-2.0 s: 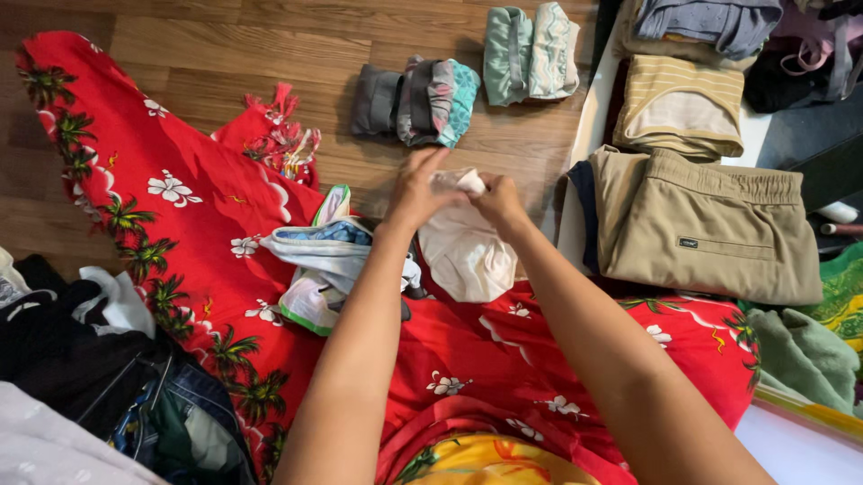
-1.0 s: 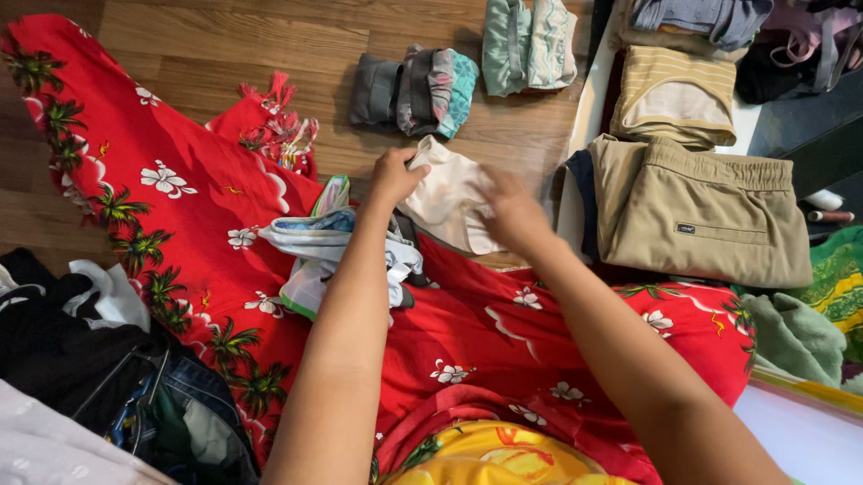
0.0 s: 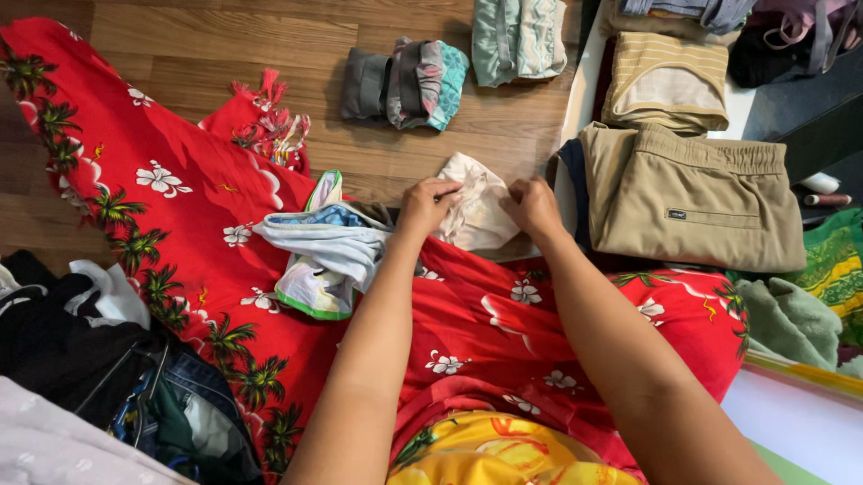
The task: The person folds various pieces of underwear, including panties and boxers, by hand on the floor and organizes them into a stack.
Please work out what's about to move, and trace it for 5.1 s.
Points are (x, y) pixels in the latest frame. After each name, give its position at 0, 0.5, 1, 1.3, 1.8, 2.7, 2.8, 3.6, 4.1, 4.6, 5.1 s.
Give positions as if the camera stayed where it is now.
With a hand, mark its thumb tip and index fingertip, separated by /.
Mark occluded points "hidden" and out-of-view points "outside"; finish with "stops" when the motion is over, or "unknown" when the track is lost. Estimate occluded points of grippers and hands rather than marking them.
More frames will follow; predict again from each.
cream panties: (476, 206) (466, 202) (464, 196) (457, 197) (457, 186) (502, 144) (519, 99) (530, 23) stops
blue patterned briefs with gray waistband: (328, 241) (328, 241) (328, 241) (328, 241) (328, 241) (328, 241) (328, 241) (328, 241) (322, 251) (406, 242) (458, 219)
left hand: (458, 195)/(458, 181) (456, 196)/(458, 188) (455, 195)/(458, 189) (453, 165)/(453, 163) (461, 208)/(454, 201) (497, 168)/(463, 130) (495, 155)/(464, 119) (462, 165)/(451, 136) (370, 275)/(361, 245) (384, 213)/(377, 185) (378, 227)/(375, 187)
right hand: (501, 201)/(512, 192) (496, 231)/(492, 203) (478, 205)/(473, 189) (470, 212)/(457, 194) (476, 182)/(479, 190) (523, 149)/(546, 123) (540, 103)/(553, 88) (501, 105)/(488, 64) (397, 263)/(388, 251) (423, 186)/(411, 165) (522, 152)/(510, 141)

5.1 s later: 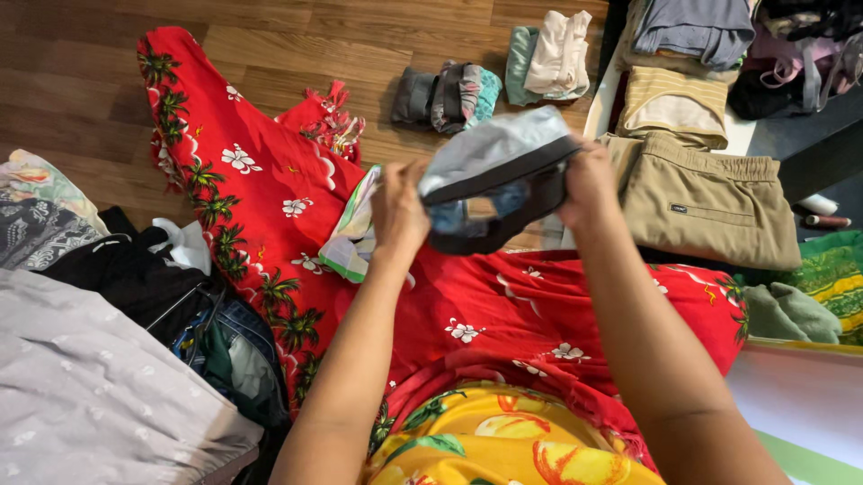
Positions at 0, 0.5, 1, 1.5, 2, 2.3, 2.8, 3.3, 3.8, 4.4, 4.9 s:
blue patterned briefs with gray waistband: (495, 179) (470, 156) (455, 251) (508, 228) (536, 230) (489, 156) (499, 171) (500, 159) (500, 140) (488, 150) (498, 197)
left hand: (424, 205)/(426, 171) (429, 132)/(464, 127) (408, 184)/(402, 200) (473, 208)/(463, 211) (456, 194)/(440, 211) (385, 160)/(390, 139) (405, 178)/(380, 157) (386, 141)/(383, 123) (376, 166)/(370, 146) (363, 143)/(350, 115) (376, 169)/(374, 154)
right hand: (552, 145)/(542, 133) (501, 232)/(494, 225) (569, 236)/(570, 215) (542, 139)/(540, 145) (653, 113)/(656, 133) (594, 203)/(598, 177) (632, 154)/(613, 150) (641, 150)/(640, 136) (637, 150)/(635, 136) (627, 118)/(638, 105) (626, 147)/(629, 135)

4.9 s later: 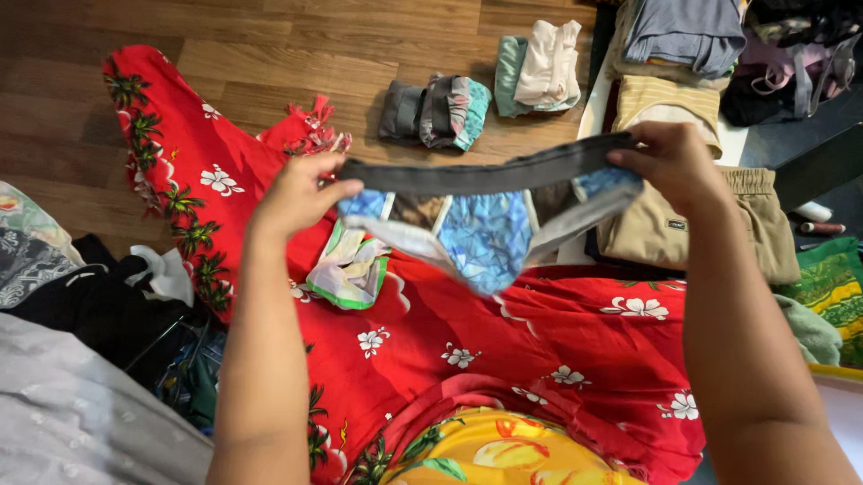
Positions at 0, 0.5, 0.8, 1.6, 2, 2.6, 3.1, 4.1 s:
blue patterned briefs with gray waistband: (485, 218) (477, 205) (477, 193) (474, 199) (477, 198) (473, 207) (479, 211) (491, 215)
left hand: (359, 189)/(356, 173) (474, 215)/(468, 179) (470, 204)/(462, 168) (475, 253)/(458, 256) (473, 247)/(457, 258) (389, 177)/(372, 191) (400, 178)/(391, 183) (480, 201)/(482, 170)
right hand: (614, 160)/(616, 148) (497, 215)/(495, 188) (493, 203)/(497, 171) (496, 253)/(502, 247) (503, 243)/(508, 241) (471, 221)/(457, 207) (435, 214)/(436, 179) (542, 193)/(562, 159)

